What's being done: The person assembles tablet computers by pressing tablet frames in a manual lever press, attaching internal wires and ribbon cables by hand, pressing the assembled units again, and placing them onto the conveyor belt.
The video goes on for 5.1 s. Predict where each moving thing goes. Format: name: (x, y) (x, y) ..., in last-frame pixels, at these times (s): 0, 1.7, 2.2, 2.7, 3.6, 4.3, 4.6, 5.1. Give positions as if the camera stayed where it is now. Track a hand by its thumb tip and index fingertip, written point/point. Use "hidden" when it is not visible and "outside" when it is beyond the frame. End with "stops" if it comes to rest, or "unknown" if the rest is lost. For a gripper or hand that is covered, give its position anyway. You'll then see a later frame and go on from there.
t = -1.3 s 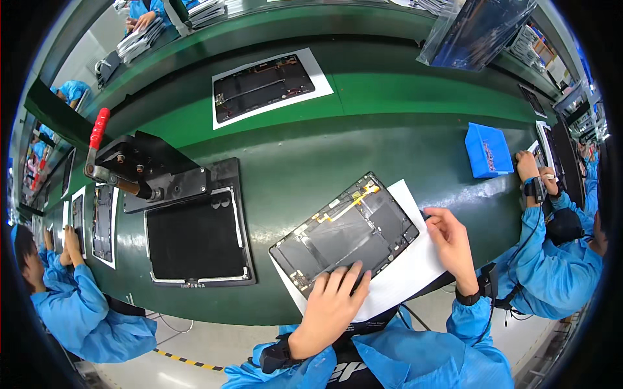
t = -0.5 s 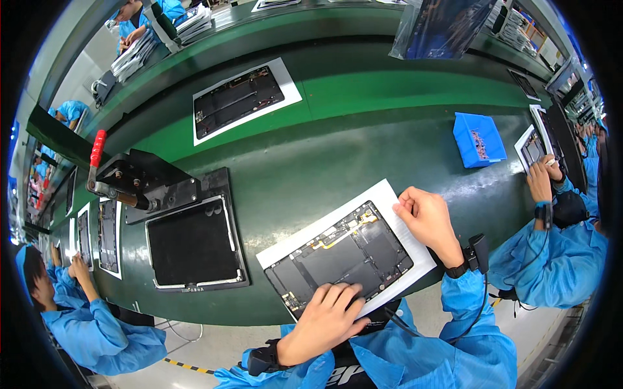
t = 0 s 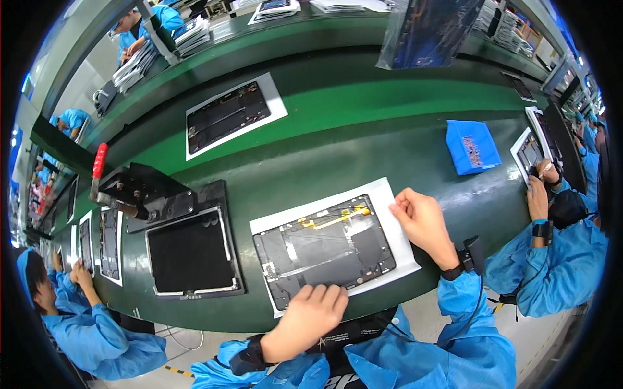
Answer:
black tablet frame with orange ribbon cable: (323, 251) (316, 239) stops
thin antenna wire with small connector: hidden (435, 147) (331, 232) (339, 236) (364, 238) (364, 184) (364, 185) (340, 202)
left hand: (331, 309)/(339, 291) (335, 272)/(335, 257) (325, 225)/(336, 218) (334, 240)/(345, 245) (365, 239)/(372, 248) (343, 204)/(344, 189) (338, 213)/(342, 203) (314, 224)/(322, 217)
right hand: (392, 208)/(399, 209) (436, 161)/(440, 165) (340, 240)/(346, 235) (342, 235)/(338, 223) (367, 233)/(370, 229) (381, 184)/(385, 183) (380, 180)/(384, 181) (354, 202)/(356, 197)

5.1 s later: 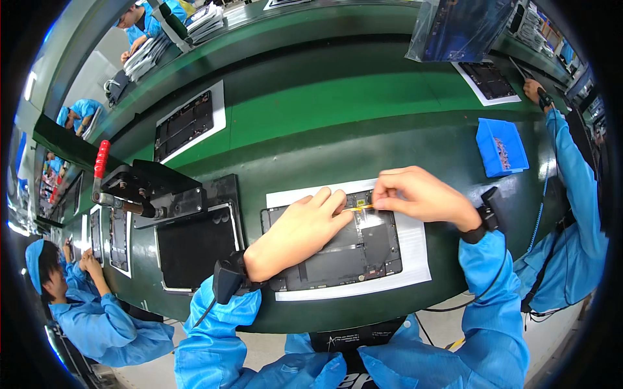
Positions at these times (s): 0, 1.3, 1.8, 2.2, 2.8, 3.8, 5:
thin antenna wire with small connector: (364, 203) (371, 178) (372, 191) (364, 200) (350, 201) (352, 206) (344, 247)
left hand: (334, 225)/(343, 218) (340, 228)/(349, 213) (342, 227)/(353, 211) (344, 229)/(344, 219) (346, 225)/(332, 225) (345, 226)/(332, 223) (335, 221)/(350, 199)
right hand: (379, 205)/(381, 199) (380, 164)/(381, 165) (375, 176)/(377, 179) (368, 194)/(373, 193) (359, 199)/(365, 195) (362, 200)/(364, 194) (374, 214)/(372, 208)

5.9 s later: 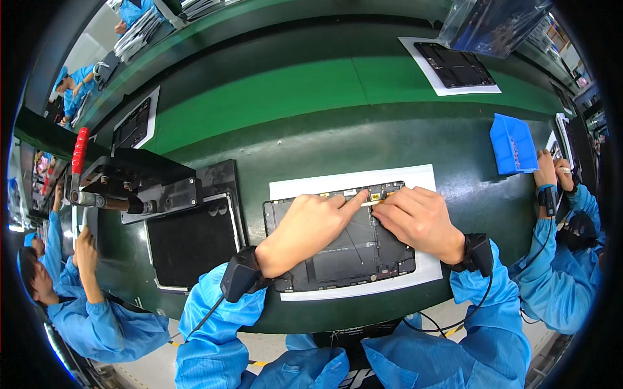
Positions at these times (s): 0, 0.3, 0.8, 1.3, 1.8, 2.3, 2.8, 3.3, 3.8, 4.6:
black tablet frame with orange ribbon cable: (340, 238) (340, 238) (340, 238) (340, 238) (340, 238) (340, 238) (340, 238) (347, 249) (194, 254) (158, 280)
left hand: (346, 216)/(363, 192) (346, 215)/(363, 192) (340, 223)/(365, 198) (345, 225)/(370, 205) (345, 228)/(367, 210) (347, 224)/(378, 206) (319, 261)/(317, 228) (286, 286)/(269, 265) (161, 273)/(157, 262) (217, 277)/(207, 263)
right hand: (381, 216)/(383, 211) (376, 216)/(381, 210) (377, 219)/(384, 213) (379, 193)/(383, 185) (378, 200)/(382, 186) (418, 198)/(425, 199) (423, 216)/(430, 221) (437, 224)/(426, 213) (246, 240)/(254, 196) (59, 104)/(74, 123)

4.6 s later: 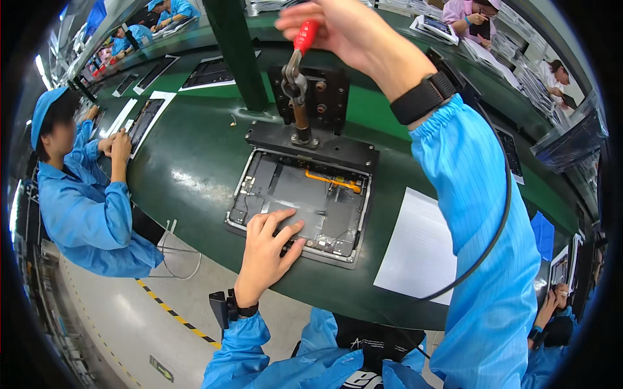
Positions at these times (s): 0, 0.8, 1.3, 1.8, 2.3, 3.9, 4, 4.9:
black tablet frame with orange ribbon cable: (300, 205) (300, 205) (300, 205) (300, 205) (406, 259) (531, 166) (529, 164) (530, 158)
white paper sheet: (423, 245) (423, 245) (423, 245) (423, 245) (423, 245) (529, 167) (526, 165) (529, 159)
red-handled press lever: (306, 35) (259, 185) (246, 44) (303, 43) stops
black tablet frame with orange ribbon cable: (508, 153) (508, 153) (508, 153) (508, 153) (508, 153) (508, 153) (508, 153) (454, 246)
white paper sheet: (510, 159) (510, 159) (510, 159) (510, 159) (510, 159) (510, 159) (510, 159) (445, 247)
left hand: (299, 242)/(301, 224) (305, 247)/(301, 225) (273, 245)/(275, 238) (269, 243)/(270, 235) (370, 306)/(378, 302) (418, 292)/(425, 284) (420, 293)/(427, 285) (400, 297)/(414, 289)
right hand: outside/(285, 17) (236, 174)/(257, 177) (207, 45)/(225, 81) (402, 104)/(396, 100) (445, 281)/(446, 263) (518, 155)/(520, 158) (511, 149)/(512, 150) (468, 269)/(472, 268)

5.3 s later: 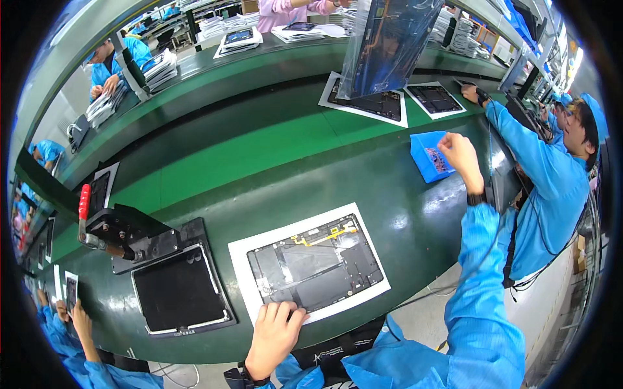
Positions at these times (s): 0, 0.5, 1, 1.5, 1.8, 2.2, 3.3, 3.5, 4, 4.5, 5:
thin antenna wire with small connector: hidden hidden (333, 229) (322, 242) (326, 252) (337, 223) (342, 214) (344, 224) (326, 236) stops
left hand: (305, 320)/(302, 313) (300, 325)/(296, 321) (333, 237)/(336, 233) (318, 249)/(322, 249) (324, 256)/(327, 255) (324, 261)/(328, 232) (323, 251)/(320, 245) (325, 250)/(321, 244) (325, 259)/(316, 251) stops
right hand: (440, 143)/(444, 143) (435, 132)/(441, 134) (337, 230)/(334, 230) (326, 238)/(322, 236) (328, 248)/(328, 246) (344, 213)/(346, 216) (350, 206)/(351, 211) (354, 220)/(356, 223) (331, 235)/(334, 231) (332, 232)/(334, 226) (338, 238)/(335, 229)

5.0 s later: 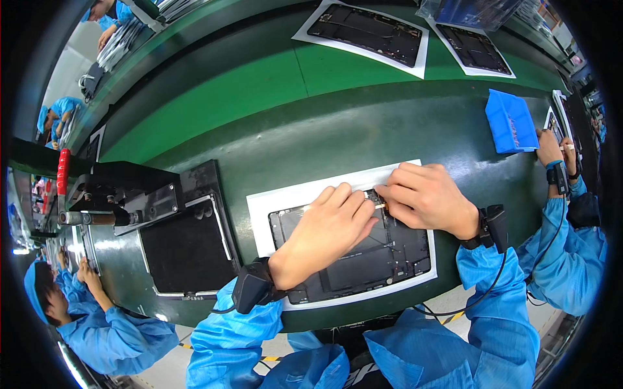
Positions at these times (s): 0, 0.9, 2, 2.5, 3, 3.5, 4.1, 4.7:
thin antenna wire with small connector: (376, 195) (375, 197) (377, 199) (372, 206) (382, 207) (381, 207) (385, 212) (382, 206)
left hand: (370, 224)/(362, 215) (371, 222)/(363, 213) (370, 224)/(363, 216) (367, 220)/(361, 215) (365, 220)/(376, 194) (364, 220)/(377, 194) (362, 228)/(385, 204) (363, 231)/(384, 211)
right hand: (389, 202)/(389, 191) (395, 200)/(384, 191) (391, 208)/(391, 196) (388, 213)/(378, 199) (399, 211)/(398, 203) (394, 219)/(394, 210) (396, 220)/(400, 212) (387, 197)/(391, 184)

